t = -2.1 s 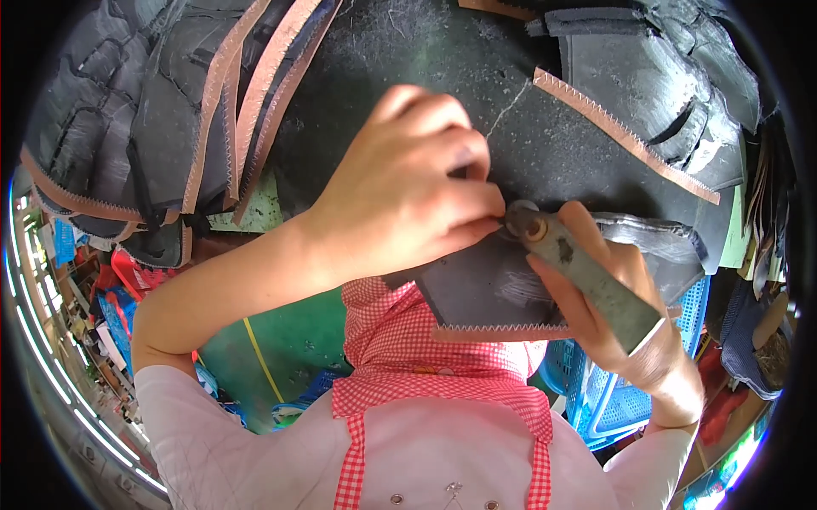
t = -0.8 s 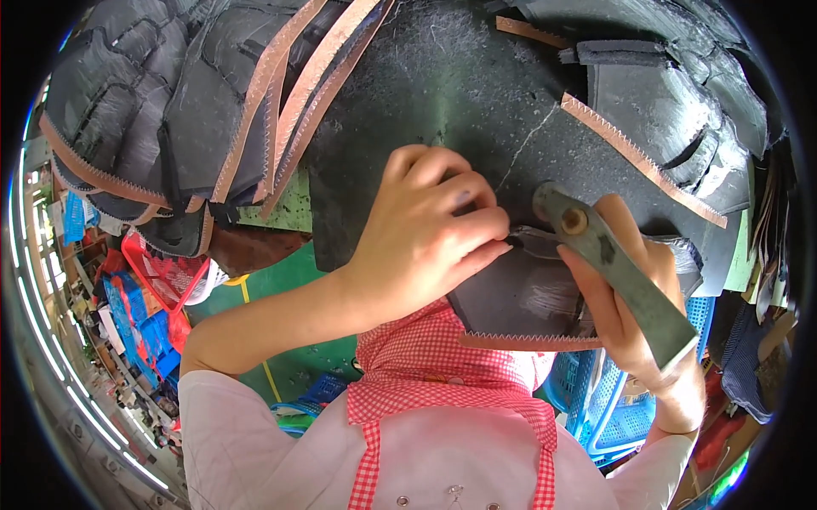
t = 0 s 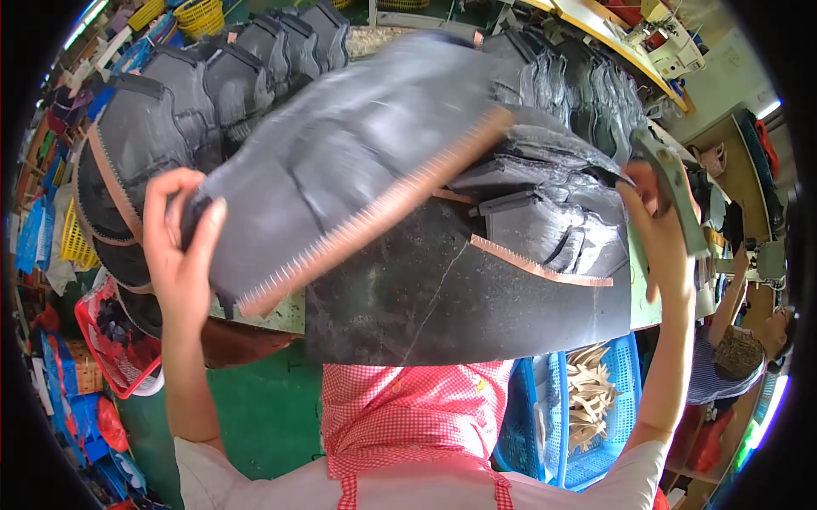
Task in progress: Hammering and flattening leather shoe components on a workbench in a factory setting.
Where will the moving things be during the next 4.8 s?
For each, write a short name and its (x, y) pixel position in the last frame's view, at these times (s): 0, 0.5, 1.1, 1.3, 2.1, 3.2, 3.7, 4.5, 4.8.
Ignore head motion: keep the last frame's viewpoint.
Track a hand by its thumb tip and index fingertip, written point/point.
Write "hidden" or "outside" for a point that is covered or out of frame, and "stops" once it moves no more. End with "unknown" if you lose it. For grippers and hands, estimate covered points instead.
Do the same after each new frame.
metal hammer with wooden handle: (669, 191) (606, 192) (619, 194) (628, 191) (545, 342) (525, 330) (520, 330) (507, 314) (500, 333)
black leather shoe upper with brown trim: (351, 172) (291, 177) stops
black leather shoe upper with brown trim: (555, 236) (528, 302) (500, 325) (458, 376) (391, 379) (397, 384) (408, 386) (410, 382) (414, 384)
black leather shoe upper with brown trim: hidden hidden (532, 203) (551, 214) (570, 219) stops
left hand: (215, 204)/(198, 177) (505, 303)/(540, 276) (562, 346)/(569, 313) (499, 353)/(491, 324) (467, 314)/(472, 304) (448, 316)/(455, 306) (449, 329)/(458, 317) (415, 322)/(422, 316) (413, 328)/(421, 319)
right hand: (619, 188)/(636, 160) (552, 224)/(581, 187) (573, 215)/(593, 191) (594, 206)/(607, 184) (528, 357)/(531, 344) (504, 343)/(497, 315) (496, 336)/(497, 329) (476, 330)/(473, 313) (470, 341)/(471, 327)

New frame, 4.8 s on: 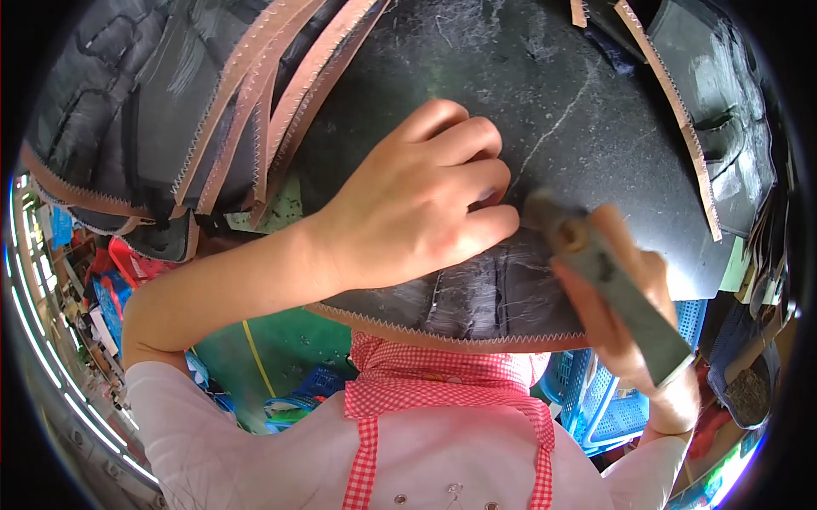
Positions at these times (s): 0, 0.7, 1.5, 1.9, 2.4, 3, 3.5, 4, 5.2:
metal hammer with wooden handle: (603, 274) (617, 247) (570, 262) (612, 286) (625, 296) (661, 276) (668, 275) (636, 253) (617, 275)
black leather shoe upper with brown trim: (468, 287) (469, 283) (470, 294) (500, 322) (518, 326) (540, 294) (535, 292) stops
left hand: (475, 230)/(489, 221) (457, 232)/(469, 216) (469, 272)/(477, 240) (504, 288)/(512, 276) (515, 293)/(532, 276) (529, 235)/(535, 233) (517, 242)/(530, 235) (498, 238)/(526, 220) (479, 246)/(497, 237)
right hand: (557, 272)/(563, 251) (568, 247)/(564, 215) (540, 270)/(558, 236) (553, 305)/(578, 269) (565, 317)/(590, 280) (623, 264)/(649, 234) (625, 270)/(640, 247) (601, 263)/(603, 214) (565, 283)/(568, 250)

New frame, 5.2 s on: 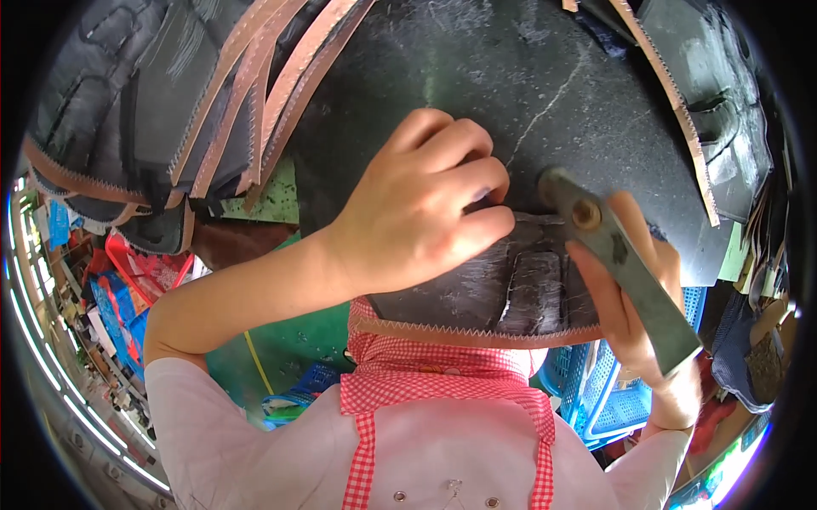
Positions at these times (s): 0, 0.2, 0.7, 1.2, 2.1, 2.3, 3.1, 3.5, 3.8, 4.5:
metal hammer with wooden handle: (618, 255) (600, 238) (656, 230) (589, 238) (549, 259) (540, 255) (519, 243) (697, 139) hidden (718, 124)
black leather shoe upper with brown trim: (530, 280) (528, 280) (530, 280) (530, 280) (502, 281) (494, 282) (497, 282) (535, 268) outside (215, 6)
black leather shoe upper with brown trim: (709, 108) (709, 108) (709, 108) (709, 108) (709, 108) (709, 108) (709, 108) (709, 108) (698, 106) (644, 192)
left hand: (477, 230)/(495, 219) (471, 230)/(481, 212) (462, 235)/(482, 224) (453, 237)/(459, 229) (422, 232)/(430, 220) (406, 233)/(408, 201) (409, 240)/(415, 226) (454, 270)/(453, 250) (156, 112)/(123, 98) (621, 136)/(645, 102)
right hand: (565, 264)/(567, 231) (562, 251)/(565, 222) (591, 235)/(591, 198) (548, 241)/(558, 223) (503, 277)/(499, 228) (495, 277)/(498, 228) (497, 247)/(481, 217) (648, 136)/(650, 105) unknown

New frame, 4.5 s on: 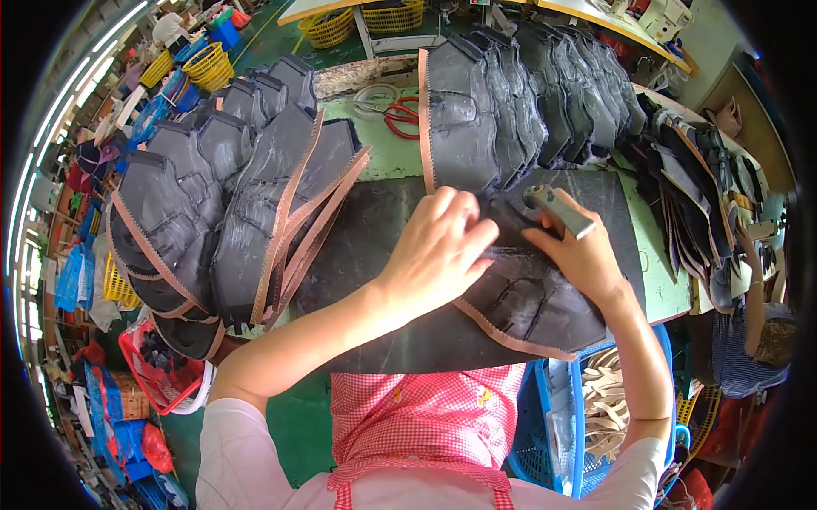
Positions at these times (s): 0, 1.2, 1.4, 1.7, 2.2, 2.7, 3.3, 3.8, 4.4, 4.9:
metal hammer with wooden handle: (562, 213) (533, 360) (569, 320) (516, 352) (526, 318) (507, 338) (507, 328) (478, 353) (468, 367) (472, 320)
black leather shoe upper with brown trim: (523, 293) (400, 358) (401, 354) (401, 356) (399, 361) (399, 364) (390, 356) (384, 354) stops
left hand: (480, 264)/(482, 238) (461, 334)/(466, 322) (461, 334)/(464, 325) (456, 332)/(463, 322) (445, 338)/(452, 329) (436, 348)/(446, 340) (415, 340)/(423, 331) (403, 338)/(414, 327) (401, 334)/(412, 321) (394, 347)/(399, 334)
right hand: (528, 235)/(550, 221) (505, 373)/(518, 353) (529, 335)/(541, 324) (501, 355)/(506, 340) (497, 338)/(497, 318) (483, 343)/(486, 334) (479, 364)/(478, 350) (454, 365)/(451, 348) (451, 360)/(454, 347) (448, 329)/(448, 317)

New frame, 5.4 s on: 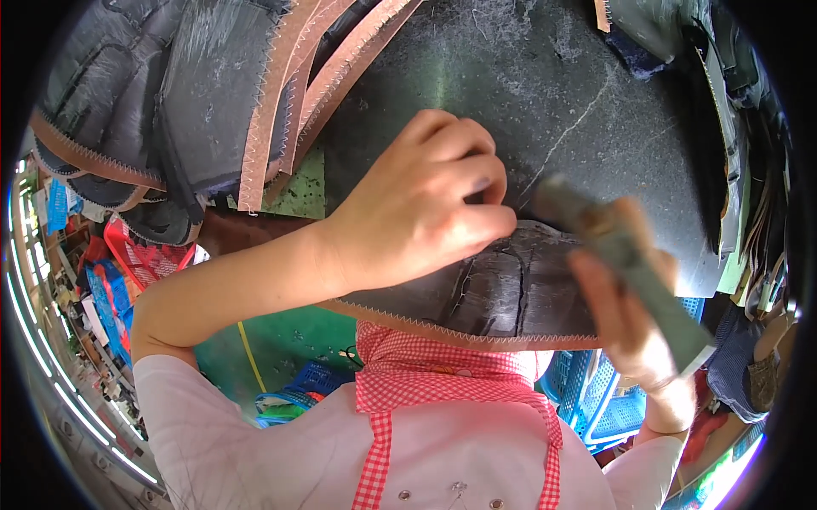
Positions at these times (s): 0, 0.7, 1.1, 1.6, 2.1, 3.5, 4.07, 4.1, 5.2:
metal hammer with wooden handle: (625, 261) (587, 233) (565, 264) (550, 250) (605, 230) (628, 252) (655, 250) (652, 254) (765, 156)
black leather shoe upper with brown trim: (492, 287) (491, 285) (497, 289) (494, 283) (497, 287) (580, 283) (582, 283) (580, 282) outside
left hand: (480, 237)/(488, 228) (453, 230)/(469, 216) (450, 224)/(460, 212) (425, 237)/(432, 221) (430, 262)/(432, 256) (511, 226)/(525, 213) (505, 229)/(513, 218) (505, 229)/(511, 220) (185, 18)/outside
right hand: (580, 257)/(578, 231) (548, 250)/(549, 223) (522, 262)/(523, 237) (510, 252)/(508, 219) (560, 242)/(553, 194) (591, 252)/(598, 224) (601, 261)/(611, 230) (605, 259)/(618, 229) (750, 144)/(752, 141)

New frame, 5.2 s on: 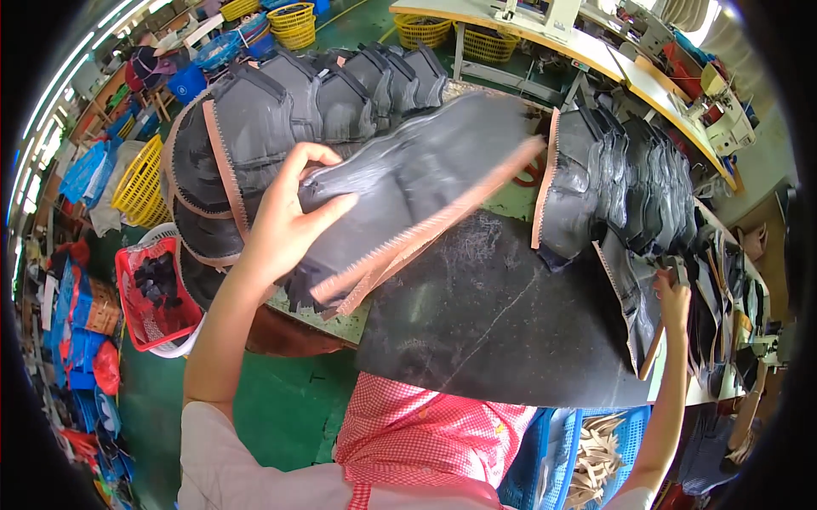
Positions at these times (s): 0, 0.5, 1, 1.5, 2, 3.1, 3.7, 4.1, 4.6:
metal hammer with wooden handle: (677, 275) (622, 320) (569, 405) (602, 379) (588, 360) (557, 378) (550, 374) (552, 362) (554, 371)
black leather shoe upper with brown trim: (415, 191) (404, 203) stops
black leather shoe upper with brown trim: (634, 300) (551, 362) (482, 380) (479, 381) (480, 380) (474, 386) (479, 376) (474, 379) (475, 382)
left hand: (353, 203)/(338, 165) (534, 351)/(584, 272) (504, 356)/(530, 328) (526, 355)/(536, 349) (519, 357)/(526, 352) (495, 359)/(504, 353) (483, 351)/(494, 343) (473, 361)/(486, 352) (463, 361)/(476, 351)
right hand: (662, 275)/(664, 272) (579, 364)/(584, 319) (549, 413)/(556, 397) (576, 384)/(582, 374) (569, 368)/(569, 360) (552, 363)/(556, 348) (530, 377)/(530, 366) (524, 370)/(526, 356) (534, 370)/(533, 357)

